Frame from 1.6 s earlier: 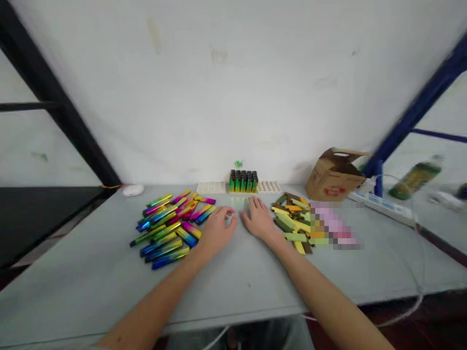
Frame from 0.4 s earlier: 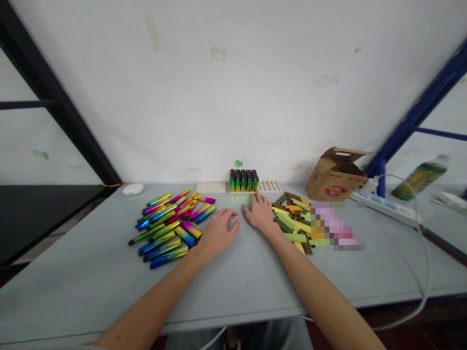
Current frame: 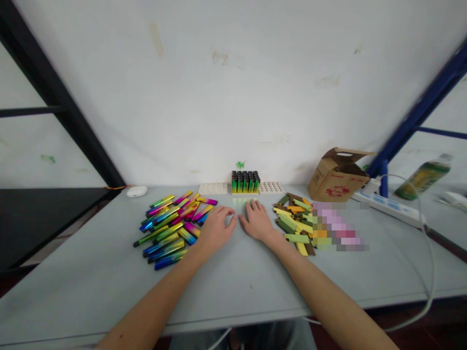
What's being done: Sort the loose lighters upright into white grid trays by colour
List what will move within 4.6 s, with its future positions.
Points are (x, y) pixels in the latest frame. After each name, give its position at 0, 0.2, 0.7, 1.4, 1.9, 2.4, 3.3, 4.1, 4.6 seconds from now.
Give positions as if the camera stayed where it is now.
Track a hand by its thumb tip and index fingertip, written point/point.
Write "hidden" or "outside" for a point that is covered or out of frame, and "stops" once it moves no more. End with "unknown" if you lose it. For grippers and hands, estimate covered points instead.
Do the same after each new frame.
white grid tray: (271, 187) (271, 187) (271, 187) (270, 190) (275, 181) (247, 217) (240, 221) stops
yellow lighter: hidden hidden hidden hidden hidden hidden hidden (262, 213) (263, 203)
left hand: (234, 216)/(235, 216) (227, 212)/(227, 210) (226, 219)/(227, 212) (229, 222)/(229, 215) (229, 221)/(230, 215) (219, 214)/(226, 211) (231, 235)/(230, 213) stops
right hand: (241, 215)/(245, 206) (240, 216)/(245, 207) (247, 210)/(251, 201) (262, 201)/(262, 199) (271, 189)/(271, 189) (231, 233)/(230, 231) (261, 211)/(261, 202) (266, 217)/(258, 207) (264, 199)/(258, 202)

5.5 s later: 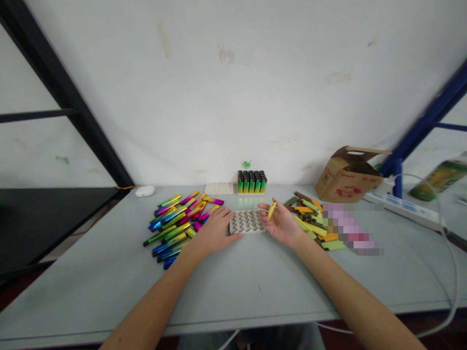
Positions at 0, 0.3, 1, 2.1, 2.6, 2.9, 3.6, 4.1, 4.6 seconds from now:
white grid tray: (247, 222) (247, 222) (248, 222) (248, 222) (250, 225) (255, 226) stops
yellow lighter: (271, 210) (264, 210) (269, 212) (267, 214) (267, 213) (263, 213) (244, 211) (245, 211) (241, 213)
left hand: (240, 235)/(238, 218) (240, 235)/(238, 217) (241, 234)/(238, 217) (241, 235)/(238, 218) (244, 238)/(242, 218) (248, 243)/(242, 216) (244, 242)/(240, 219) (245, 242)/(241, 219) (246, 246)/(239, 214)
right hand: (270, 198)/(262, 207) (264, 204)/(258, 205) (267, 206)/(268, 217) (265, 210)/(267, 219) (263, 208)/(260, 207) (263, 202)/(259, 207) (244, 209)/(243, 205) (246, 210)/(243, 206) (241, 218)/(237, 208)

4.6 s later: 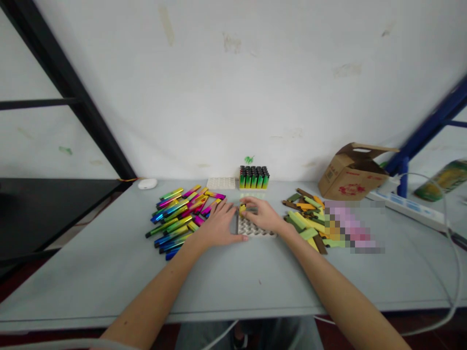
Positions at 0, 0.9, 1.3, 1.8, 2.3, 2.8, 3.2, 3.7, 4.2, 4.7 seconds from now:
brown lighter: hidden (274, 203) (266, 203) (270, 193) (272, 197) (270, 198) (269, 198) (264, 202) (262, 208) (259, 202)
right hand: (242, 213)/(238, 203) (278, 204)/(270, 202) (268, 206)/(263, 207) (271, 189)/(266, 189) (270, 193)/(273, 203) (269, 195)/(272, 204) (269, 194)/(271, 204) (262, 196)/(259, 201) (254, 199)/(252, 195) (255, 198)/(252, 196)

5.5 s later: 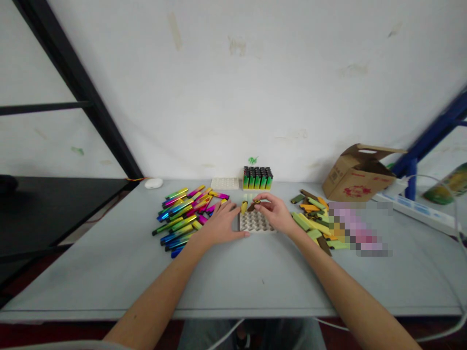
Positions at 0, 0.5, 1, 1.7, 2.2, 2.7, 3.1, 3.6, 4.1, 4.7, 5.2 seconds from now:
left hand: (248, 235)/(245, 211) (249, 237)/(246, 211) (248, 229)/(241, 206) (248, 229)/(241, 208) (243, 225)/(241, 205) stops
right hand: (255, 206)/(255, 201) (255, 208)/(249, 204) (262, 205)/(262, 190) (272, 207)/(264, 201) (275, 202)/(273, 199) (271, 190)/(264, 195) (269, 191)/(265, 204) (270, 197)/(269, 206) (272, 195)/(271, 205) (269, 194)/(269, 206) (266, 199)/(258, 196)

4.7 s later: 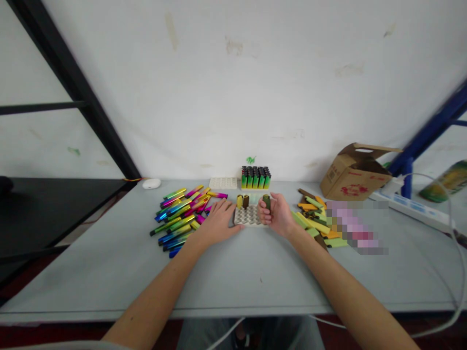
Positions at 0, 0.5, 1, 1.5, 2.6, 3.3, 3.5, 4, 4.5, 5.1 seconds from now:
dark olive green lighter: (266, 202) (265, 202) (262, 200) (256, 199) (250, 199) stops
orange lighter: hidden hidden hidden hidden hidden hidden hidden (294, 207) (285, 206) (275, 205)
right hand: (267, 194)/(267, 205) (264, 199)/(256, 196) (259, 197)/(255, 196) (257, 200)/(255, 197) (259, 225)/(255, 206) (277, 203)/(283, 197) (273, 206)/(278, 201) (268, 208)/(263, 202) (279, 208)/(270, 204) (275, 206)/(274, 204)

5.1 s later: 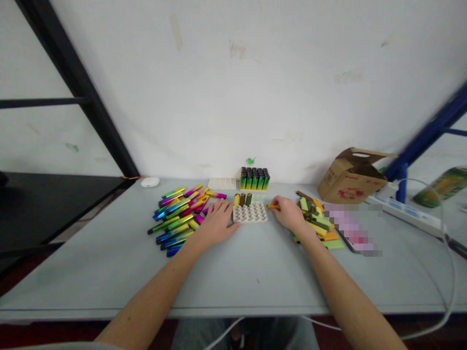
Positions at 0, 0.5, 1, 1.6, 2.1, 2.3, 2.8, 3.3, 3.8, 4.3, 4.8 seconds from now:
orange lighter: (274, 206) (272, 191) (269, 200) (271, 200) (273, 199) (275, 198) (275, 197) (264, 196) stops
right hand: (273, 207)/(272, 205) (270, 191)/(266, 190) (266, 191)/(260, 192) (269, 194)/(271, 203) (272, 195)/(272, 202) (274, 194)/(276, 202) (274, 191)/(274, 193) (265, 193)/(263, 191) (261, 197)/(258, 193) (262, 196)/(260, 195) (264, 194)/(259, 193)

